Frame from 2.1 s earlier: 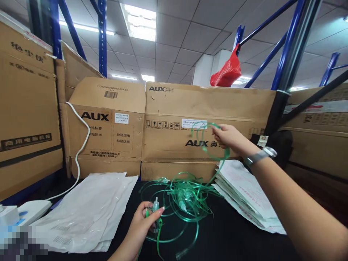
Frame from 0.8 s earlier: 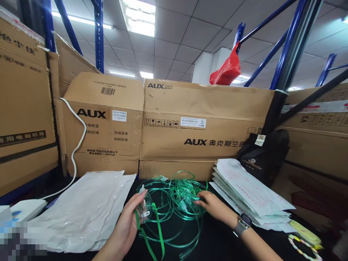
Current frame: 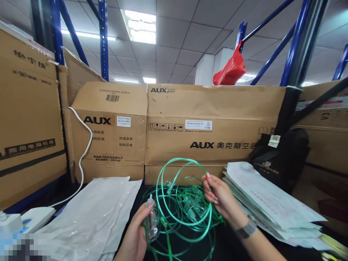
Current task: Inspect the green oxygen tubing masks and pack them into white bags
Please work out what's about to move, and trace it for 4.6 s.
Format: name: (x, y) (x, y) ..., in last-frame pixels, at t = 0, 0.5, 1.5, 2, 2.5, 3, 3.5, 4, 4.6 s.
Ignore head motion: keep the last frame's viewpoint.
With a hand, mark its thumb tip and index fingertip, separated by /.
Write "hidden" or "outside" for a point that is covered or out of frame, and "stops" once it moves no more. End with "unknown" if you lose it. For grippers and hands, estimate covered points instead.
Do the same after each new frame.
clear oxygen mask with green strap: (152, 221) (169, 241) (172, 246) (173, 245) (172, 241) (168, 236) (166, 229) (167, 235) (169, 237)
coiled green oxygen tubing: (184, 199) (183, 213) (191, 214) (188, 213) (183, 218) (181, 215) (177, 215) (181, 218) (175, 215)
left hand: (152, 206)/(153, 200) (171, 221)/(172, 227) (185, 245)/(174, 237) (186, 254)/(182, 230) (186, 249)/(177, 234) (181, 243)/(170, 220) (179, 233)/(164, 232) (180, 239)/(165, 235) (180, 238)/(167, 237)
right hand: (206, 175)/(205, 179) (197, 193)/(194, 193) (197, 196)/(212, 218) (193, 201)/(206, 223) (187, 204)/(189, 217) (180, 212)/(184, 231) (181, 211)/(186, 230) (183, 207)/(187, 229) (183, 211)/(186, 229)

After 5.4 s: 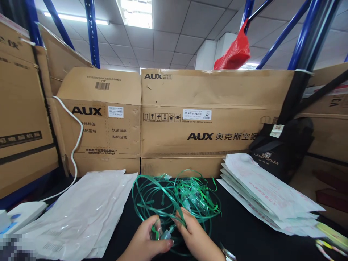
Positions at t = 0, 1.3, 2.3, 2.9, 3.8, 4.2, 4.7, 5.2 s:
clear oxygen mask with green strap: (163, 235) (210, 237) (173, 220) (176, 233) stops
coiled green oxygen tubing: (159, 204) (169, 215) (171, 217) (168, 217) (176, 214) (166, 209) (163, 200) (168, 204)
left hand: (174, 241)/(159, 235) (153, 198)/(147, 188) (149, 201)/(153, 193) (143, 197)/(146, 196) (149, 203)/(152, 199) (135, 194)/(138, 189) (131, 189)/(135, 185) (143, 198)/(142, 182)
right hand: (171, 218)/(168, 224) (191, 197)/(182, 201) (187, 195)/(187, 198) (186, 194)/(183, 195) (197, 183)/(193, 185) (187, 192)/(180, 195) (187, 194)/(183, 192) (184, 197)/(181, 192)

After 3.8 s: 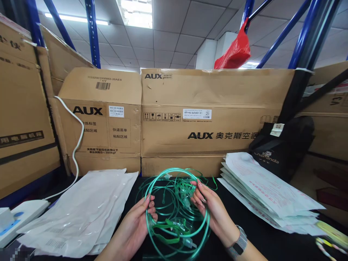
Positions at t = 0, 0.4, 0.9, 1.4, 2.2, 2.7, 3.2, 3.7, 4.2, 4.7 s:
coiled green oxygen tubing: (177, 212) (167, 208) (163, 199) (169, 203) (173, 212) (171, 208) (158, 214) (156, 213) (159, 216) (154, 221)
left hand: (150, 201)/(153, 197) (136, 192)/(139, 187) (132, 188)/(135, 183) (144, 197)/(143, 181) (145, 199)/(145, 192) (141, 191)/(150, 185) (127, 188)/(118, 202) (127, 187)/(116, 204) (128, 191)/(119, 203) (138, 189)/(136, 199)
right hand: (198, 182)/(193, 184) (187, 191)/(181, 193) (187, 192)/(183, 190) (184, 196)/(181, 191) (193, 185)/(192, 195) (192, 190)/(192, 195) (177, 207)/(173, 222) (177, 205)/(177, 218) (177, 215)/(166, 218) unknown

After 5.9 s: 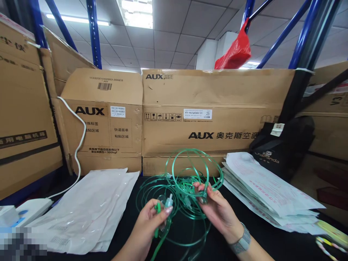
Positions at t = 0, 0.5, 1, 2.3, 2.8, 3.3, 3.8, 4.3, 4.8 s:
clear oxygen mask with green strap: (164, 213) (166, 229) (168, 230) (168, 228) (165, 228) (165, 228) (166, 232) (164, 225) (165, 224)
coiled green oxygen tubing: (196, 176) (193, 189) (190, 188) (190, 190) (183, 192) (167, 190) (158, 195) (161, 191) (167, 189)
left hand: (170, 209)/(164, 210) (174, 216)/(170, 213) (177, 222)/(175, 212) (176, 218)/(175, 214) (179, 225)/(171, 215) (177, 225)/(167, 210) (177, 236)/(170, 215) (178, 228)/(168, 209) (177, 224)/(171, 219)
right hand: (207, 188)/(203, 190) (195, 191)/(190, 193) (189, 192)/(184, 198) (187, 195)/(182, 201) (187, 197)/(183, 205) (188, 200)/(187, 206) (184, 202)/(183, 216) (184, 199)/(184, 208) (188, 197)/(186, 207)

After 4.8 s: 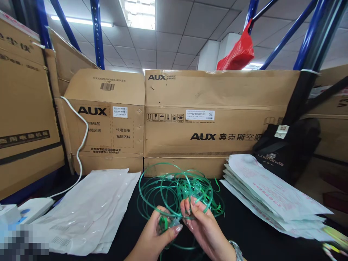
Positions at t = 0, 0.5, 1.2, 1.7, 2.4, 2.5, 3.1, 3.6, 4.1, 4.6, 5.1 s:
clear oxygen mask with green strap: (168, 227) (168, 225) (187, 251) outside (155, 256) (154, 256) (172, 251) (182, 249) (184, 247) (189, 232) (195, 223)
coiled green oxygen tubing: (170, 191) (167, 190) (162, 207) (162, 207) (150, 203) (149, 204) (150, 206) (153, 202) (154, 201) (158, 197) (166, 200)
left hand: (179, 227)/(174, 221) (180, 228)/(173, 216) (151, 193)/(154, 191) (140, 190)/(143, 195) (132, 187)/(132, 190) (129, 186)/(131, 189) (134, 188)/(135, 195) (138, 194)/(138, 191) (137, 193)/(135, 191) (143, 193)/(142, 190) (117, 195)/(109, 184)
right hand: (191, 199)/(189, 209) (189, 201)/(187, 212) (182, 201)/(183, 211) (180, 200)/(181, 210) (169, 219)/(166, 224) (168, 218)/(166, 222) (169, 217)/(174, 228) (175, 210)/(175, 224) (184, 206)/(176, 216) (183, 205)/(181, 213) (186, 204)/(185, 206)

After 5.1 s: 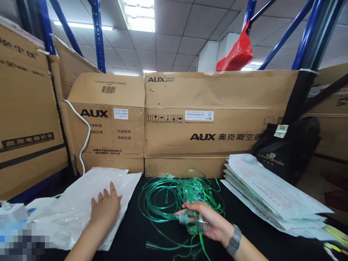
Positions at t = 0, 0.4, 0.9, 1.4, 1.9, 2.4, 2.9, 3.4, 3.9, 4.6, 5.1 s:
clear oxygen mask with green strap: (194, 221) (200, 216) (209, 205) (211, 199) (209, 201) (205, 214) (191, 235) (197, 239) (193, 231) (192, 240) (191, 247)
coiled green oxygen tubing: (166, 199) (172, 195) (187, 185) (190, 179) (189, 182) (178, 179) (160, 196) (164, 206) (164, 203) (163, 208) (160, 217)
white packaging bag: (90, 205) (96, 206) (124, 196) (131, 197) (143, 191) (140, 188) (128, 185) (131, 188) (132, 191) (130, 191) (125, 192)
left hand: (118, 194)/(110, 184) (116, 194)/(119, 188) (117, 201)/(125, 204) (161, 214)/(153, 193) (157, 215)/(159, 201) (144, 190)/(147, 188) (130, 183)/(131, 177) (146, 195)/(150, 184) (147, 198)/(151, 187) (144, 202)/(152, 186) (144, 201)/(153, 195)
right hand: (185, 203)/(185, 205) (190, 201)/(187, 193) (202, 192)/(199, 183) (202, 186)/(201, 183) (203, 193)/(201, 183) (193, 192)/(193, 186) (181, 208)/(180, 203) (184, 222)/(177, 213) (182, 206)/(186, 187) (180, 212)/(179, 190) (179, 224)/(172, 205)

